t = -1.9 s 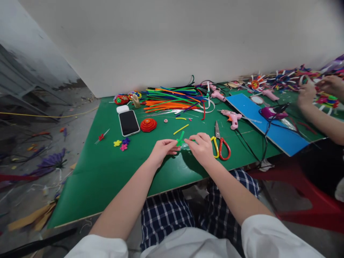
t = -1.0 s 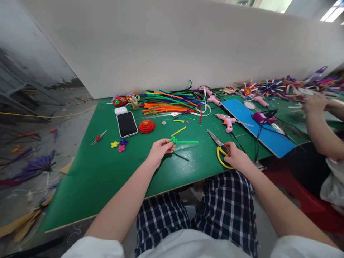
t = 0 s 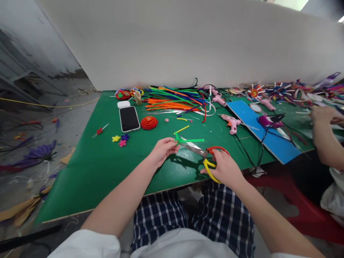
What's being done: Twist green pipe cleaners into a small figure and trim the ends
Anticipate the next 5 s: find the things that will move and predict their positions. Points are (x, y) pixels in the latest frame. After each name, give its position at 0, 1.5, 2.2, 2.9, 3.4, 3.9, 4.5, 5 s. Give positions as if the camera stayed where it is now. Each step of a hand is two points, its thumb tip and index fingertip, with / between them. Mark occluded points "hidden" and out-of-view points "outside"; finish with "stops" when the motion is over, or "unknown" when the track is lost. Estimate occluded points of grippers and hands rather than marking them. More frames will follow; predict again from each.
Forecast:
scissors with red and yellow handles: (207, 157) (194, 159) (213, 138) (216, 139) (216, 139) (216, 139) (212, 138) (215, 146)
green pipe cleaner figure: (179, 140) (182, 144) (183, 142) (186, 146) (185, 148) (181, 144) stops
left hand: (179, 143)/(176, 143) (181, 145)/(178, 146) (181, 145)/(180, 144) (186, 149)/(185, 148) (185, 151)/(183, 150) (178, 147)/(179, 147) (178, 153)/(179, 147) (179, 153)/(179, 151)
right hand: (203, 167)/(210, 153) (197, 160)/(201, 160) (214, 140)/(216, 137) (188, 149)/(184, 148) (201, 141)/(199, 139) (195, 135)/(194, 137) (209, 136)/(212, 131) (210, 147)/(216, 144)

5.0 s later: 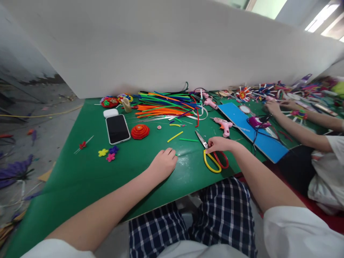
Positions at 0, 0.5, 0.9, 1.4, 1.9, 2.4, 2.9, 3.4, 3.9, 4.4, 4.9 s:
scissors with red and yellow handles: (210, 153) (209, 154) (180, 137) (169, 140) (171, 139) (180, 136) (175, 138) (167, 136) (185, 141) (175, 146) (187, 141)
green pipe cleaner figure: (177, 155) (173, 156) (167, 155) (167, 155) (169, 155) (171, 154) (172, 155) (173, 155) (174, 156) (171, 156) (174, 155)
left hand: (174, 162)/(174, 160) (171, 158)/(175, 154) (164, 147)/(168, 143) (160, 152)/(164, 154) (172, 162)/(174, 162) (172, 164)/(172, 163) (169, 162)/(170, 162) (168, 158)/(169, 158) stops
right hand: (205, 152)/(211, 149) (205, 153)/(203, 150) (178, 135)/(179, 136) (166, 144)/(167, 146) (166, 135)/(166, 140) (177, 132)/(176, 137) (171, 135)/(170, 139) (163, 134)/(165, 138) (181, 136)/(179, 139) (175, 140)/(173, 143) (187, 134)/(182, 137)

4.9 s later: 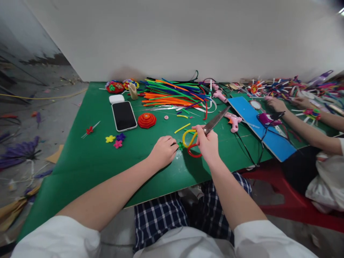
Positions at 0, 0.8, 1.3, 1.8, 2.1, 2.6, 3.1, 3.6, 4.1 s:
scissors with red and yellow handles: (203, 133) (201, 124) (197, 125) (197, 129) (200, 130) (203, 126) (195, 122) (178, 118) (175, 117)
green pipe cleaner figure: (181, 146) (181, 144) (180, 145) (180, 144) (174, 139) (179, 140) (177, 135) stops
left hand: (177, 149)/(178, 148) (177, 150)/(182, 147) (178, 150)/(182, 148) (184, 159)/(186, 153) (179, 152)/(179, 148) (180, 154)/(184, 148) (176, 147)/(178, 140) (177, 146)/(177, 138) (178, 145)/(178, 139)
right hand: (198, 126)/(192, 129) (194, 116)/(190, 122) (190, 119)/(186, 124) (192, 121)/(188, 126) (194, 122)/(190, 128) (198, 118)/(193, 122) (191, 114)/(186, 118) (173, 115)/(172, 121) (168, 113)/(169, 119)

